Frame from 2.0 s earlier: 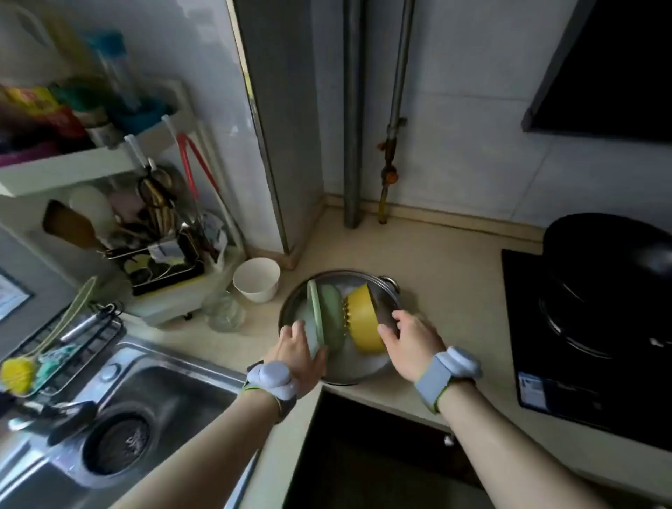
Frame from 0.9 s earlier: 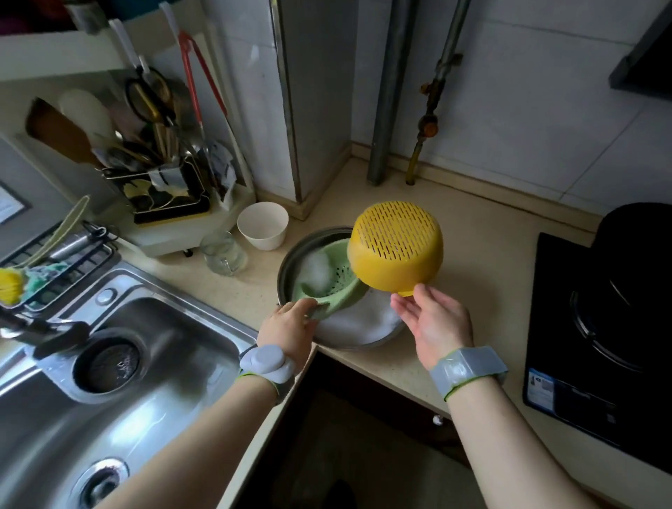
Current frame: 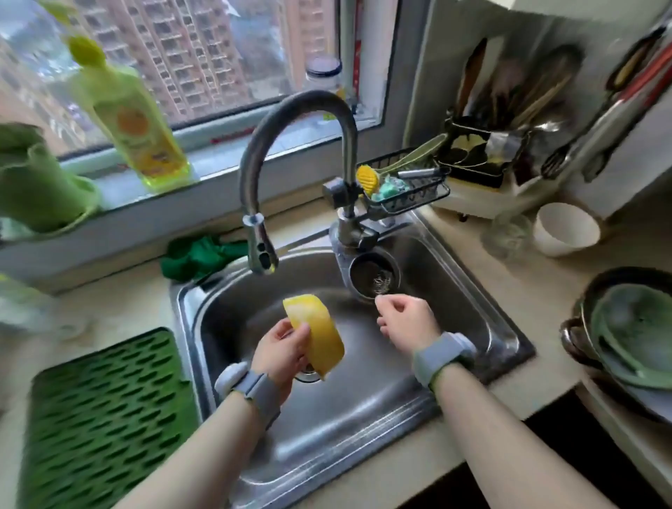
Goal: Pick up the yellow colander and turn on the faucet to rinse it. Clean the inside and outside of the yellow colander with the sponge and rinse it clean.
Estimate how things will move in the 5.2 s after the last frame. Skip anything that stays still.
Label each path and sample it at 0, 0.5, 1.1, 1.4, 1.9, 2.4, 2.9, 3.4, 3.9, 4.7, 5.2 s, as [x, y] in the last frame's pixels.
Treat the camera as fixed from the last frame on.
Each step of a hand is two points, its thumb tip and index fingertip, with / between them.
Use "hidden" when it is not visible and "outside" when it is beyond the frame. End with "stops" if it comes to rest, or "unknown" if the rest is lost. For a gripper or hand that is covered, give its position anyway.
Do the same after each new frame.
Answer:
yellow colander: [316, 334] [280, 315] [280, 305] [281, 304] [284, 302] [283, 305] [293, 301] [269, 300] [258, 314] [262, 313] [292, 295]
mint green sponge: [390, 189] [390, 189] [390, 189] [390, 189] [390, 189] [390, 189] [381, 190] [383, 187] [359, 243] [344, 314] [341, 302]
left hand: [310, 327]/[312, 323] [269, 312]/[272, 305] [267, 300]/[270, 294] [266, 297]/[270, 291] [269, 294]/[273, 288] [264, 292]/[269, 288] [263, 287]/[272, 288] [233, 288]/[252, 288] [218, 320]/[240, 316] [228, 321]/[239, 310] [270, 290]/[281, 287]
right hand: [375, 298]/[375, 316] [357, 239]/[369, 236] [361, 243]/[372, 227] [361, 245]/[373, 227] [364, 246]/[374, 228] [355, 246]/[371, 228] [382, 183]/[383, 173] [392, 176]/[393, 175] [366, 215]/[355, 223] [340, 304]/[332, 298] [328, 283]/[326, 288]

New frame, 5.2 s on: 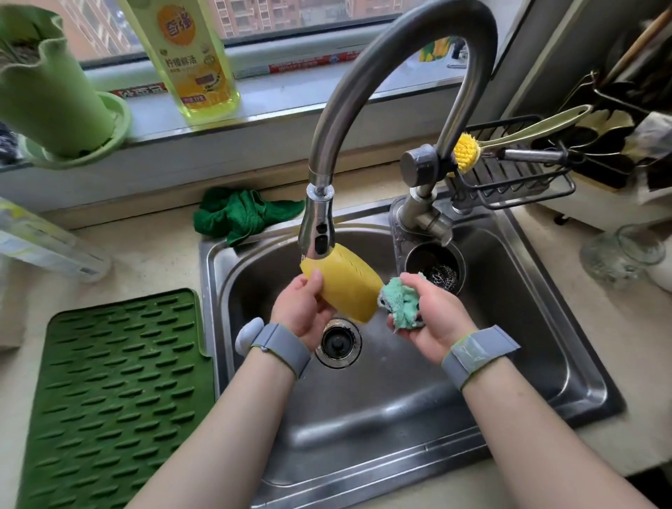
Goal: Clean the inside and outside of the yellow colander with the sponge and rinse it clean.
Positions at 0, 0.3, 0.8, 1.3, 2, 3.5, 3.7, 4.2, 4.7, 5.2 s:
yellow colander: [343, 282] [322, 299] [301, 272] [316, 283] [286, 257] [329, 290] [325, 283] [330, 289] [327, 300] [328, 289]
mint green sponge: [400, 302] [404, 303] [383, 314] [369, 273] [389, 306] hidden hidden hidden hidden [305, 282]
left hand: [319, 272]/[331, 270] [274, 294]/[295, 290] [273, 272]/[281, 266] [346, 318]/[347, 311] [279, 293]/[252, 255] [292, 260]/[301, 256] [284, 261]/[293, 257] [284, 261]/[300, 262] [284, 265]/[298, 262] [278, 264]/[301, 269]
right hand: [393, 281]/[389, 285] [391, 283]/[392, 285] [369, 297]/[369, 297] [358, 285]/[361, 283] [391, 298]/[393, 282] [318, 282]/[313, 272] [294, 309]/[285, 301] [304, 298]/[298, 285] [326, 293]/[320, 284] [302, 298]/[285, 276]

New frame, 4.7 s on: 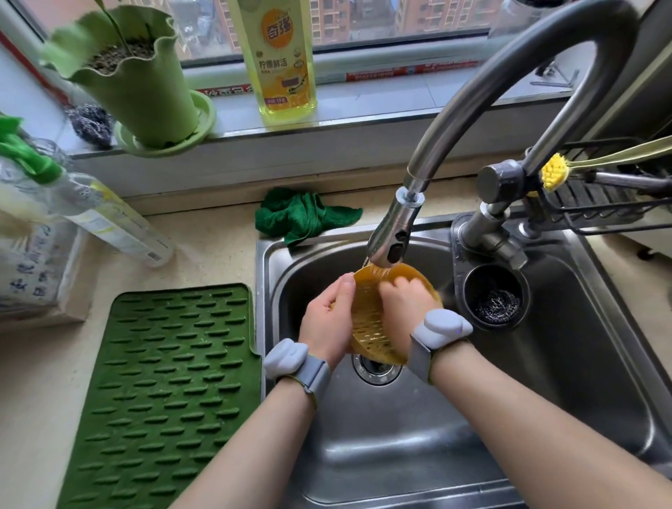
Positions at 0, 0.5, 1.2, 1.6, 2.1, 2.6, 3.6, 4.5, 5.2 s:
mint green sponge: hidden [358, 291] [369, 293] [375, 316] [377, 322] [364, 343] [373, 315] [360, 298] [353, 331]
left hand: [351, 271]/[359, 269] [341, 269]/[362, 276] [345, 275]/[362, 276] [344, 273]/[361, 276] [347, 272]/[364, 269] [342, 286]/[358, 281] [343, 267]/[351, 263] [344, 278]/[358, 281] [340, 278]/[350, 281]
right hand: [383, 305]/[376, 295] [359, 307]/[343, 283] [378, 285]/[372, 271] [383, 312]/[374, 312] [389, 301]/[379, 285] [370, 338]/[366, 324] [383, 302]/[375, 291] [354, 311]/[340, 300] [364, 330]/[356, 326]

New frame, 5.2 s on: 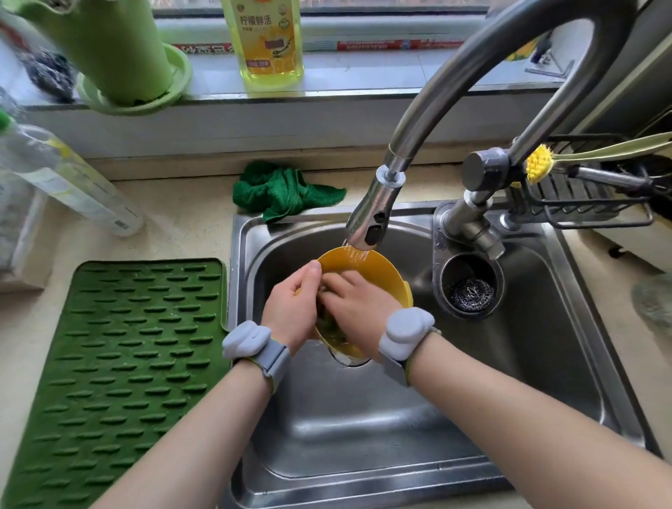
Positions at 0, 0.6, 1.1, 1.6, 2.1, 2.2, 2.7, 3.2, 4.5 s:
yellow colander: [362, 296] [376, 291] [364, 297] [358, 284] [364, 291] [361, 295] [365, 304] [356, 288] [334, 297]
mint green sponge: [328, 313] [348, 266] [338, 279] [326, 289] [335, 284] [337, 283] [346, 278] hidden [341, 321]
left hand: [316, 258]/[327, 262] [328, 261]/[341, 256] [318, 257]/[336, 268] [308, 261]/[320, 251] [314, 257]/[329, 256] [317, 257]/[328, 255] [322, 268]/[330, 261] [312, 255]/[320, 249] [295, 257]/[300, 249]
right hand: [339, 312]/[331, 307] [338, 282]/[338, 271] [341, 306]/[327, 282] [320, 303]/[320, 290] [337, 313]/[319, 291] [349, 283]/[336, 272] [342, 272]/[340, 264] [328, 325]/[327, 326] [347, 330]/[343, 324]

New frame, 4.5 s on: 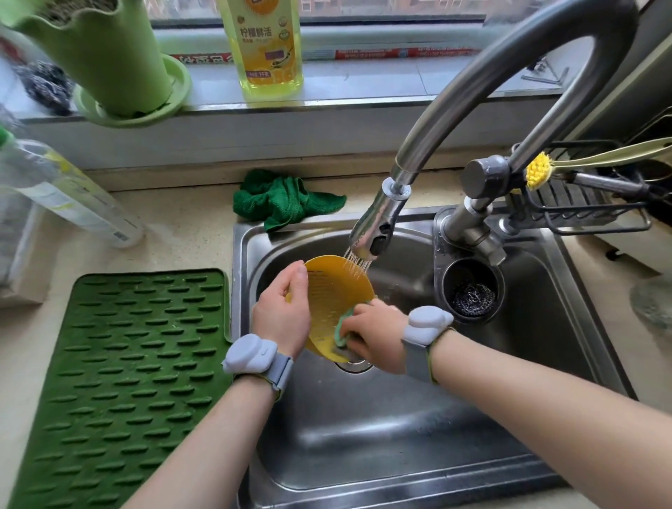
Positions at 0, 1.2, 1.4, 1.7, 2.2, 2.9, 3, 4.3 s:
yellow colander: [338, 306] [370, 313] [371, 308] [346, 304] [359, 302] [348, 293] [361, 301] [361, 300]
mint green sponge: [344, 330] [340, 291] [339, 296] [358, 300] [355, 303] [336, 325] [335, 310] hidden
left hand: [299, 268]/[303, 259] [327, 270]/[341, 272] [326, 271]/[340, 275] [306, 272]/[324, 278] [322, 275]/[324, 262] [305, 267]/[311, 257] [319, 281]/[323, 265] [354, 307]/[341, 277]
right hand: [351, 339]/[347, 333] [323, 276]/[327, 277] [332, 297]/[323, 288] [361, 303]/[363, 309] [359, 314]/[357, 303] [344, 332]/[336, 334] [321, 316]/[312, 321] [360, 279]/[355, 281]

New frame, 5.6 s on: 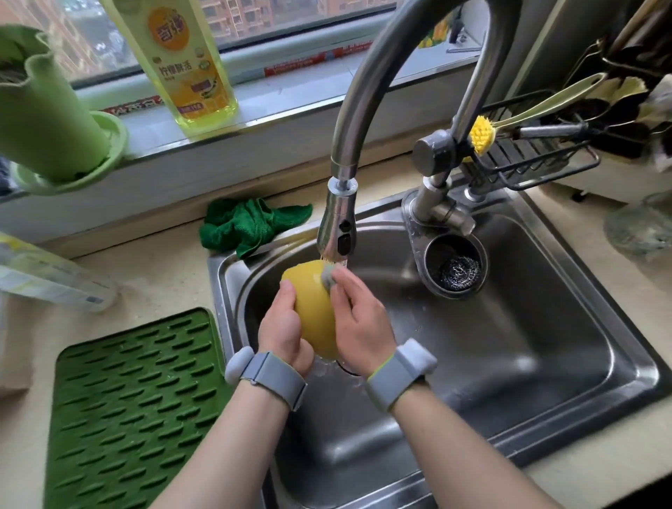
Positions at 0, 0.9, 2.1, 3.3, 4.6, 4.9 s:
yellow colander: [315, 307] [331, 314] [323, 313] [325, 317] [303, 303] [331, 314]
mint green sponge: [330, 276] [352, 273] [325, 280] [343, 279] [329, 297] [341, 275]
left hand: [285, 279]/[309, 285] [288, 281]/[320, 290] [286, 281]/[310, 289] [281, 285]/[315, 293] [269, 286]/[304, 290] [290, 278]/[318, 281]
right hand: [335, 285]/[324, 272] [357, 273]/[344, 275] [335, 277]/[320, 276] [344, 276]/[332, 285] [326, 299]/[316, 281] [344, 269]/[329, 272]

